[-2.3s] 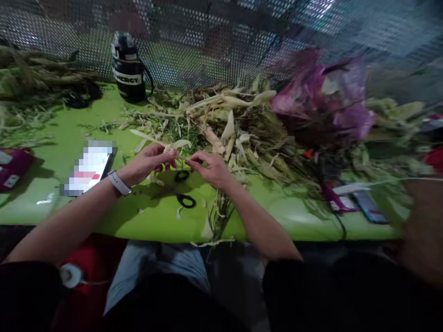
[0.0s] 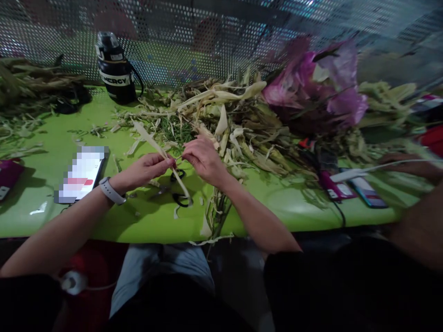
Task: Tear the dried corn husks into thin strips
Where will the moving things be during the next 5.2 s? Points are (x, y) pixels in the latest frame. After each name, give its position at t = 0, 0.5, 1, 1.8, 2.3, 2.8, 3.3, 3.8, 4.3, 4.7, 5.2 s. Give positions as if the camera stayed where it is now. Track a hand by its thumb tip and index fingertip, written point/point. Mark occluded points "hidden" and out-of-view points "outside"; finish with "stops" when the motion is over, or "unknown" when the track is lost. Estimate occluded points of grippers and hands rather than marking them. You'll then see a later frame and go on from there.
pale knotted corn husk strips: (172, 165) (183, 169) (181, 179) (177, 169) (173, 156) (167, 151) (166, 153) (167, 154) (170, 157) (172, 158) (168, 151)
left hand: (178, 163)/(177, 172) (187, 176)/(184, 190) (189, 187)/(183, 201) (183, 168)/(179, 181) (173, 155)/(181, 159) (167, 153)/(170, 151) (166, 150)/(173, 148) (167, 151)/(171, 150) (171, 153)/(174, 155) (175, 155)/(173, 162) (168, 150)/(170, 151)
right hand: (181, 157)/(180, 161) (179, 155)/(172, 159) (173, 160)/(172, 163) (179, 166)/(185, 170) (198, 138)/(199, 137) (167, 173)/(165, 170) (166, 174)/(174, 180) (183, 151)/(186, 173) (182, 152)/(182, 167) (184, 148)/(184, 169) (178, 165)/(179, 178)

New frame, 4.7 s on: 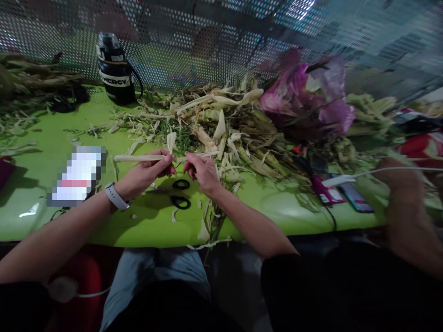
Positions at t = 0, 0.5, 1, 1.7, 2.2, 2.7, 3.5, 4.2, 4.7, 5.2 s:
pale knotted corn husk strips: (172, 160) (167, 153) (170, 165) (174, 163) (172, 158) (174, 156) (167, 156) (177, 170) (178, 169) (175, 167)
left hand: (175, 157)/(172, 164) (169, 152)/(170, 152) (176, 160)/(172, 170) (177, 170)/(174, 164) (173, 161)/(157, 151) (172, 163)/(181, 158) (172, 158)/(173, 163) (182, 173)/(175, 180) (179, 175)/(180, 173) (178, 171)/(174, 168)
right hand: (184, 150)/(183, 172) (178, 167)/(179, 180) (171, 173)/(171, 162) (175, 164)/(177, 171) (179, 165)/(174, 161) (176, 168)/(171, 165) (175, 165)/(174, 168) (182, 155)/(174, 159) (186, 150)/(179, 159) (179, 159)/(188, 168)

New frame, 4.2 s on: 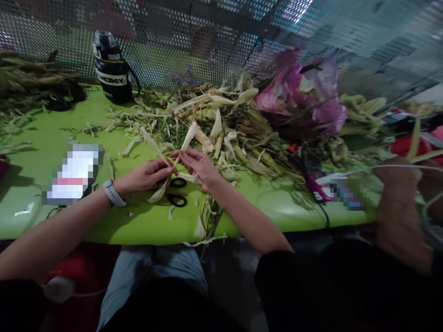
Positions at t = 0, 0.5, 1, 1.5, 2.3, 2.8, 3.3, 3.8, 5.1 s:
pale knotted corn husk strips: (174, 168) (175, 167) (171, 165) (176, 164) (163, 161) (166, 152) (171, 156) (170, 155) (165, 152)
left hand: (178, 171)/(172, 178) (176, 173)/(177, 171) (174, 169)/(171, 166) (173, 168)/(177, 162) (162, 154)/(165, 141) (171, 156)/(168, 169) (173, 166)/(167, 174) (172, 166)/(170, 172) (165, 154)/(165, 161)
right hand: (178, 153)/(170, 158) (182, 149)/(176, 157) (176, 157)/(184, 166) (179, 151)/(188, 162) (175, 166)/(171, 164) (176, 162)/(172, 160) (173, 162)/(172, 159) (174, 160)/(173, 158) (169, 169)/(170, 172)

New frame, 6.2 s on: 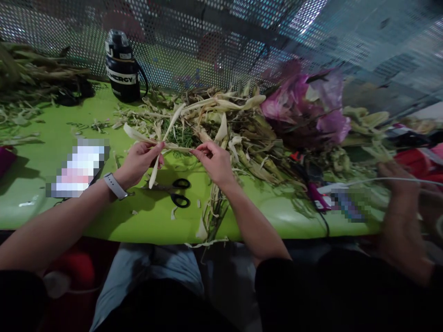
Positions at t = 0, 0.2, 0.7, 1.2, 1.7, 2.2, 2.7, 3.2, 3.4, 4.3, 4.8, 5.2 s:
pale knotted corn husk strips: (163, 145) (161, 142) (161, 150) (172, 157) (175, 157) (168, 153) (176, 166) (178, 154) (182, 156) (179, 157) (178, 157) (174, 157)
left hand: (168, 143)/(165, 153) (166, 141)/(163, 150) (167, 150)/(163, 151) (173, 163)/(178, 161) (180, 167)/(179, 156) (170, 154)/(165, 150) (174, 175)/(174, 171) (168, 152)/(164, 143) (173, 164)/(161, 172) (176, 154)/(177, 156) (177, 155)/(178, 156) (172, 150)/(173, 154)
right hand: (191, 149)/(195, 153) (191, 150)/(192, 154) (177, 171)/(175, 169) (185, 156)/(188, 157) (183, 157)/(187, 158) (178, 163)/(179, 158) (178, 167)/(175, 168) (187, 156)/(185, 158) (191, 153)/(188, 156) (185, 154)/(184, 159) (182, 154)/(182, 160) (178, 165)/(176, 165)

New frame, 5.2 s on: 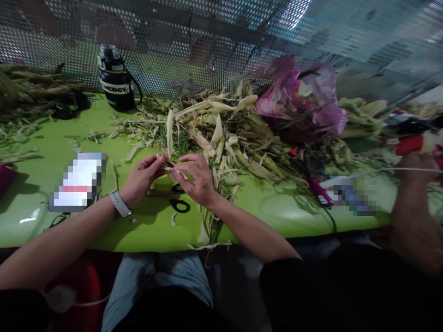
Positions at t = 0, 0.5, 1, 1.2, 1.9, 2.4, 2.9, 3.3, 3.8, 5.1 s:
pale knotted corn husk strips: (170, 164) (171, 166) (176, 166) (176, 165) (175, 165) (166, 157) (161, 151) (163, 151) (166, 157) (172, 170)
left hand: (167, 158)/(168, 161) (170, 160)/(169, 166) (175, 171)/(176, 167) (175, 171)/(177, 166) (173, 168)/(173, 165) (165, 157)/(164, 158) (160, 153)/(163, 154) (164, 154)/(165, 151) (166, 155)/(165, 158) (170, 173)/(174, 179)
right hand: (174, 172)/(173, 172) (177, 167)/(178, 170) (180, 162)/(183, 168) (180, 161)/(182, 168) (179, 162)/(180, 169) (184, 163)/(184, 152) (185, 173)/(172, 169) (162, 185)/(168, 173) (175, 168)/(174, 168) (176, 167)/(176, 167)

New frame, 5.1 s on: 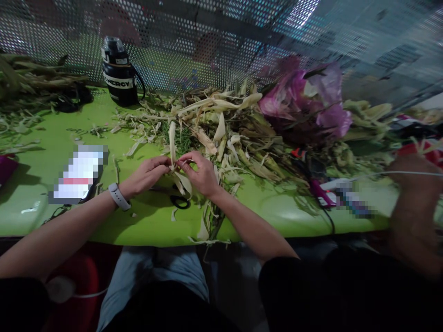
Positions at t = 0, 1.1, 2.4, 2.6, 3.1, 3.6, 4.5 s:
right hand: (177, 162)/(178, 163) (178, 162)/(179, 167) (177, 161)/(182, 153) (180, 159)/(189, 138) (178, 170)/(172, 167) (176, 172)/(168, 169) (172, 176)/(167, 174)

